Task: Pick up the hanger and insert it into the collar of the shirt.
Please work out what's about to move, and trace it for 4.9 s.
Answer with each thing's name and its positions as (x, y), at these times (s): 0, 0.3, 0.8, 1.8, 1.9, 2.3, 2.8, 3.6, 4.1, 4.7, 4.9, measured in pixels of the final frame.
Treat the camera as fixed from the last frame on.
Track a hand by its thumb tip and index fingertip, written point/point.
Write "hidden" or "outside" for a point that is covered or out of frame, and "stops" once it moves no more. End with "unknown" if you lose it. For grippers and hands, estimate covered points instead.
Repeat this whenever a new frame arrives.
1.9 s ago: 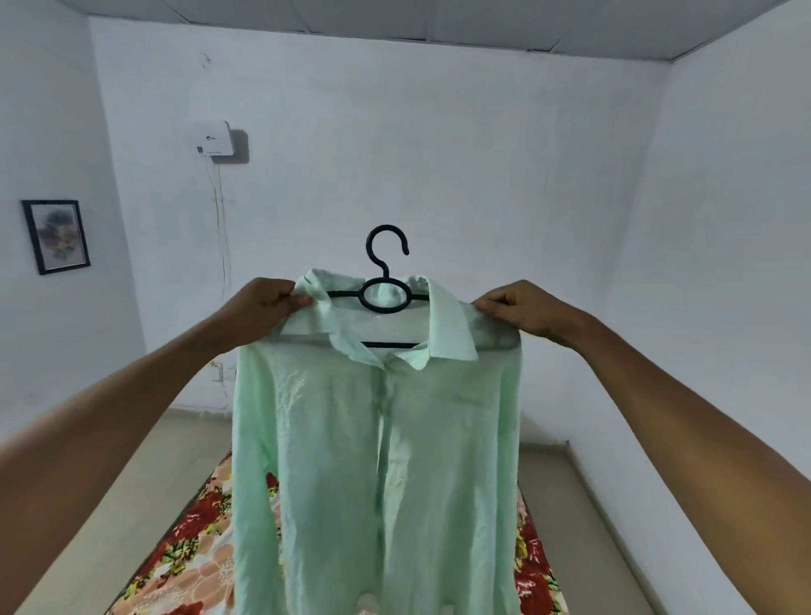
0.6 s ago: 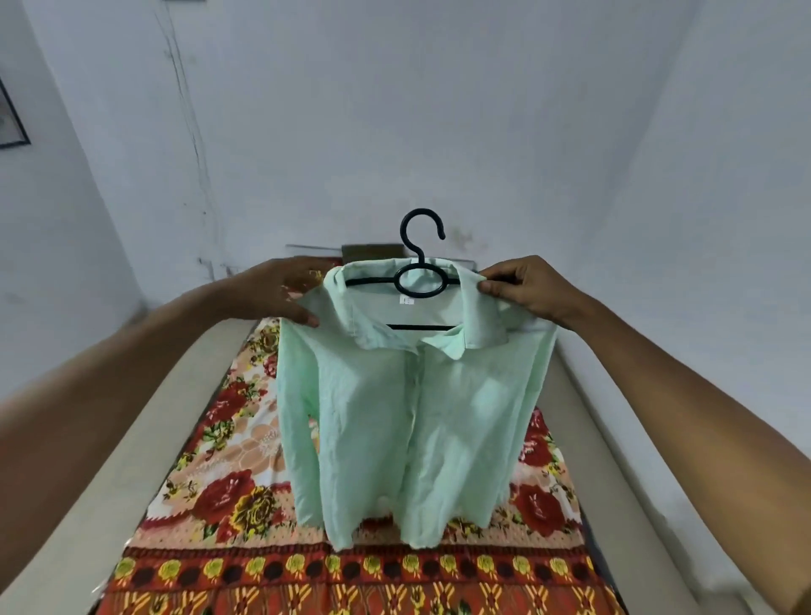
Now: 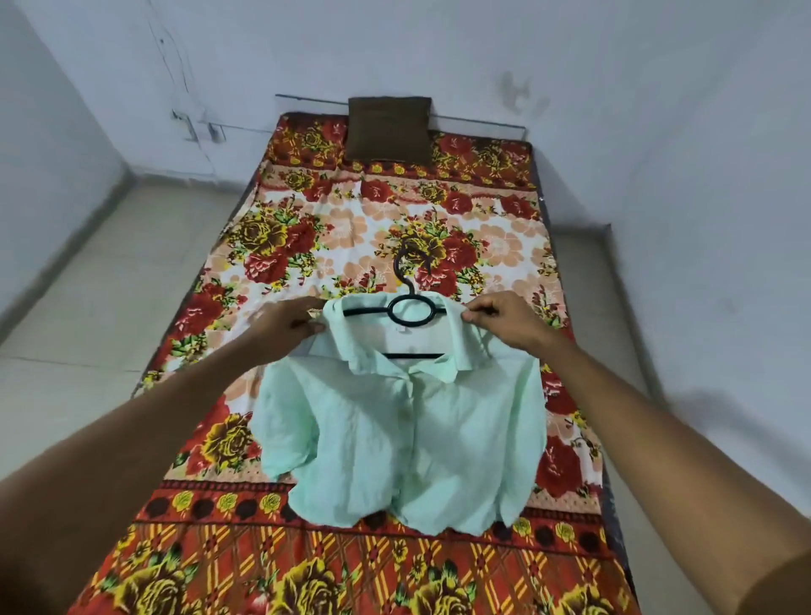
mint green button-up shirt: (403, 431) (398, 415) (405, 377) (400, 367) (400, 365) (401, 369) (403, 372) (400, 372) (401, 374) stops
left hand: (318, 330)/(325, 311) (336, 314)/(340, 304) (366, 311)/(365, 296) (369, 311)/(367, 299) (370, 312)/(368, 296) (365, 313)/(363, 313) (364, 314)/(364, 299) (365, 315)/(361, 301) (374, 310)/(368, 296) (372, 312)/(368, 299) (381, 314)/(381, 302)
right hand: (466, 318)/(464, 318) (440, 308)/(440, 307) (438, 313)/(440, 309) (388, 297)/(377, 297) (380, 297)/(374, 301) (403, 283)/(388, 271) (423, 297)/(423, 296) (441, 308)/(442, 311) (429, 302)/(430, 300) (415, 289)/(424, 295) (407, 290)/(412, 286)

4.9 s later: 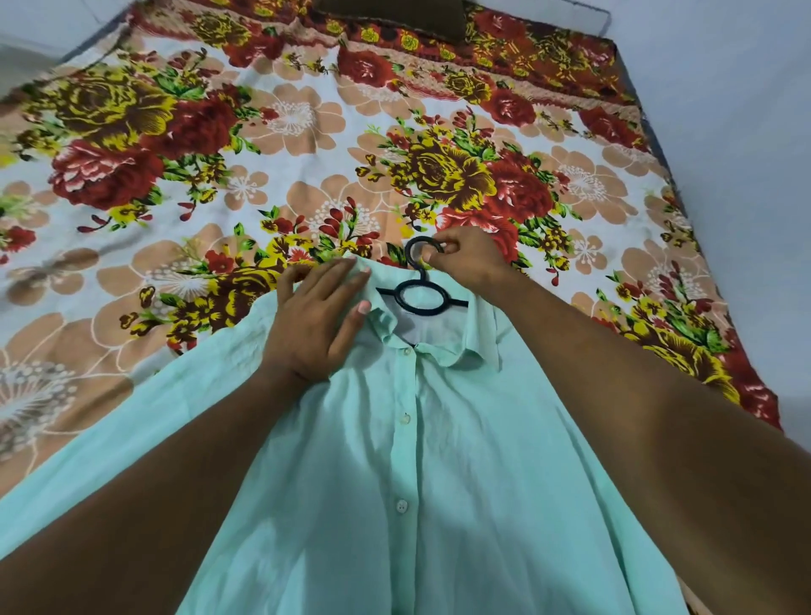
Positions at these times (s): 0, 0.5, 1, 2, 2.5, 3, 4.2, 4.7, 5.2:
black plastic hanger: (422, 297) (408, 291) (408, 293) (408, 293) (408, 293) (404, 259) (412, 272) stops
left hand: (362, 300)/(364, 271) (354, 289)/(345, 255) (341, 286)/(331, 262) (360, 303)/(363, 277) (352, 297)/(357, 271) (365, 303)/(365, 269) (365, 310)/(363, 284) (366, 308)/(354, 262) (367, 309)/(350, 262)
right hand: (422, 249)/(432, 243) (406, 236)/(419, 236) (441, 284)/(446, 297) (447, 358)/(443, 342) (396, 298)/(408, 277) (403, 271)/(406, 271) (410, 300)/(419, 281) (412, 300)/(441, 260) (417, 293)/(420, 276)

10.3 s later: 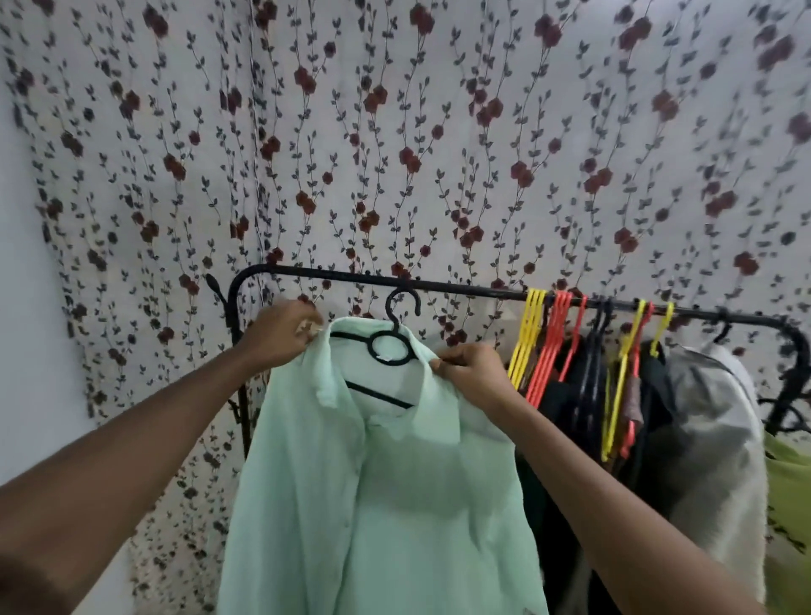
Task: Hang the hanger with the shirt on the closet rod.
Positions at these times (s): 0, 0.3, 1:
mint green button-up shirt: (378, 495) (374, 453) (372, 408)
black plastic hanger: (390, 347) (382, 335) (383, 305)
left hand: (311, 333)/(322, 323) (338, 290)/(343, 249) (329, 294)/(346, 259)
right hand: (434, 365)/(431, 363) (411, 345)/(411, 349) (411, 316)/(412, 316)

